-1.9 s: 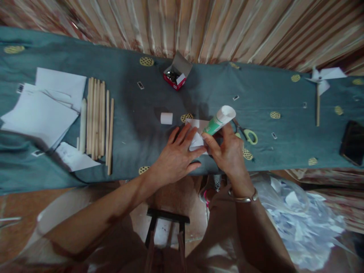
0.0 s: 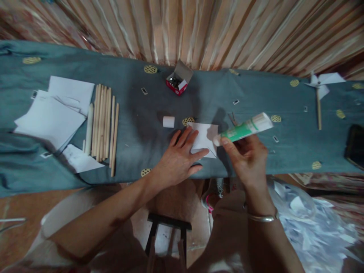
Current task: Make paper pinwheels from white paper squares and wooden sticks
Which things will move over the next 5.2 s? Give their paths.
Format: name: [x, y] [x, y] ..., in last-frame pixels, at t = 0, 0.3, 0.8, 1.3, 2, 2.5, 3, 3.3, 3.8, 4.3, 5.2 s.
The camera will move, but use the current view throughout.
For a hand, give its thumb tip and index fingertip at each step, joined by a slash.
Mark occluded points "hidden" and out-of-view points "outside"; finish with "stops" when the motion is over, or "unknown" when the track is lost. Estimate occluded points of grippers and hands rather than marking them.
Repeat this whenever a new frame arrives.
green and white glue stick: [243, 130] [253, 133] [241, 139] [232, 140] [228, 141] [222, 143] [188, 124] [169, 122] stops
white glue stick cap: [168, 121] [168, 121] [168, 122] [196, 141] [197, 142] [198, 145] [165, 133] [152, 127] [149, 130] stops
white pinwheel paper square: [203, 140] [203, 140] [203, 140] [203, 140] [203, 140] [203, 140] [203, 140] [203, 140] [201, 141] [207, 152] [206, 152]
left hand: [200, 168]/[207, 151] [200, 166]/[208, 149] [170, 128]/[171, 115] [200, 148]/[198, 135] [199, 149]/[200, 136] [196, 150]/[200, 138] [181, 136]/[180, 126] [168, 130]/[165, 114] [201, 158]/[200, 154] [204, 169]/[203, 168] [203, 172]/[206, 171]
right hand: [221, 140]/[225, 138] [249, 131]/[245, 134] [248, 134]/[238, 136] [242, 141]/[232, 139] [233, 142]/[228, 143] [225, 142]/[218, 143] [219, 142]/[212, 137] [224, 151]/[214, 141] [217, 157]/[208, 146] [213, 169]/[213, 162] [211, 164]/[210, 166]

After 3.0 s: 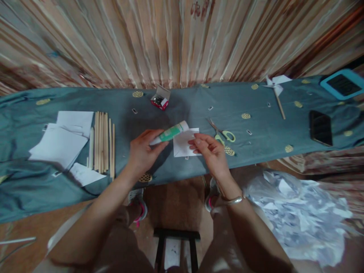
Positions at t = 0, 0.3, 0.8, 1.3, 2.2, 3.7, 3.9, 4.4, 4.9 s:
green and white glue stick: [172, 132] [157, 133] stops
white glue stick cap: [154, 141] [143, 138] [142, 141] stops
white pinwheel paper square: [187, 143] [187, 143] [185, 143] [190, 151] [191, 152] [191, 151] [191, 150] [188, 151] [186, 151]
left hand: [167, 142]/[165, 134] [156, 139]/[153, 127] [188, 158]/[187, 155] [190, 166]/[190, 166] [191, 169]/[193, 168] [191, 168]/[193, 168] [190, 167]/[193, 167] [181, 159]/[183, 157] [188, 167]/[189, 163]
right hand: [195, 140]/[192, 139] [204, 149]/[196, 142] [200, 154]/[192, 147] [199, 165]/[197, 159] [197, 162]/[196, 163] [198, 165]/[188, 158] [198, 166]/[188, 158] [205, 159]/[198, 148] [204, 163]/[196, 154]

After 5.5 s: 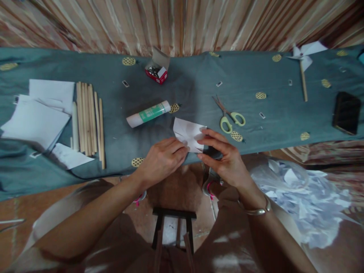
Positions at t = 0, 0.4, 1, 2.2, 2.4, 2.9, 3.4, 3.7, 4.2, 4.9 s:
white pinwheel paper square: [189, 136] [189, 136] [188, 135] [187, 135] [187, 135] [187, 135] [188, 134] [188, 133] [189, 137] [183, 143]
right hand: [198, 156]/[197, 145] [198, 151]/[195, 150] [194, 145]/[191, 146] [192, 145]/[191, 143] [192, 145]/[191, 143] [193, 147]/[187, 142] [192, 148]/[183, 142] [192, 147]/[183, 142] [202, 145]/[190, 136] [201, 147]/[194, 139]

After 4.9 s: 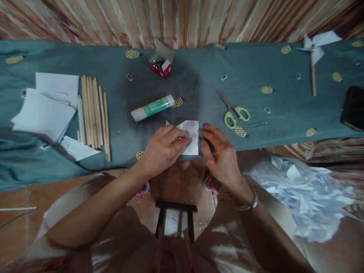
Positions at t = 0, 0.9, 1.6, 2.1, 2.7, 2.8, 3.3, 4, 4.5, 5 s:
left hand: [187, 146]/[190, 145] [183, 156]/[184, 154] [181, 155]/[184, 153] [182, 154]/[184, 153] [182, 154]/[184, 153] [182, 154]/[184, 152] [181, 154]/[184, 152] [178, 151]/[182, 149] [183, 151]/[185, 147] [183, 151]/[184, 151]
right hand: [204, 141]/[198, 134] [192, 153]/[190, 153] [190, 145]/[188, 145] [189, 144]/[189, 146] [189, 145]/[189, 144] [189, 145]/[188, 143] [190, 149]/[181, 143] [205, 145]/[196, 133] [206, 144]/[196, 134] [208, 146]/[197, 139]

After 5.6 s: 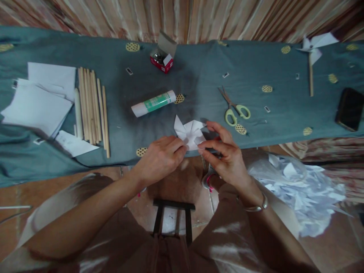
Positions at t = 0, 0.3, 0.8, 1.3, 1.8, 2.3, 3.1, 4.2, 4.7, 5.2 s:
left hand: [185, 152]/[184, 152] [188, 153]/[191, 149] [187, 155]/[190, 153] [186, 155]/[190, 152] [187, 154]/[193, 152] [187, 154]/[191, 153] [187, 154]/[191, 153] [187, 155]/[191, 152] [186, 155]/[190, 154] [177, 135]/[182, 134]
right hand: [201, 151]/[198, 150] [196, 147]/[196, 147] [194, 144]/[192, 144] [196, 142]/[195, 143] [194, 141]/[191, 140] [198, 145]/[191, 143] [196, 148]/[188, 141] [194, 148]/[187, 140] [196, 148]/[184, 137] [192, 149]/[186, 140]

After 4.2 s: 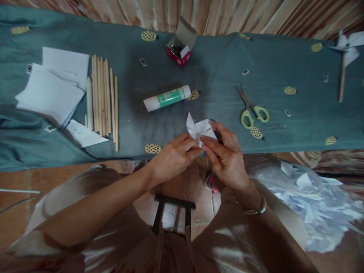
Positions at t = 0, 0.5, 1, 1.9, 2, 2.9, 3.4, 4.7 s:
white pinwheel paper square: [199, 133] [199, 132] [197, 133] [197, 123] [201, 118] [211, 108] [218, 118] [190, 88]
left hand: [197, 154]/[201, 152] [196, 154]/[199, 154] [189, 133]/[193, 132] [197, 118]/[198, 114] [205, 119]/[199, 105] [212, 111]/[201, 88] [221, 118]/[210, 92] [189, 88]/[177, 64]
right hand: [206, 148]/[198, 139] [206, 148]/[195, 136] [203, 149]/[197, 139] [197, 144]/[195, 127] [195, 145]/[197, 123] [245, 129]/[279, 88] [228, 122]/[235, 97] [216, 85]/[216, 77]

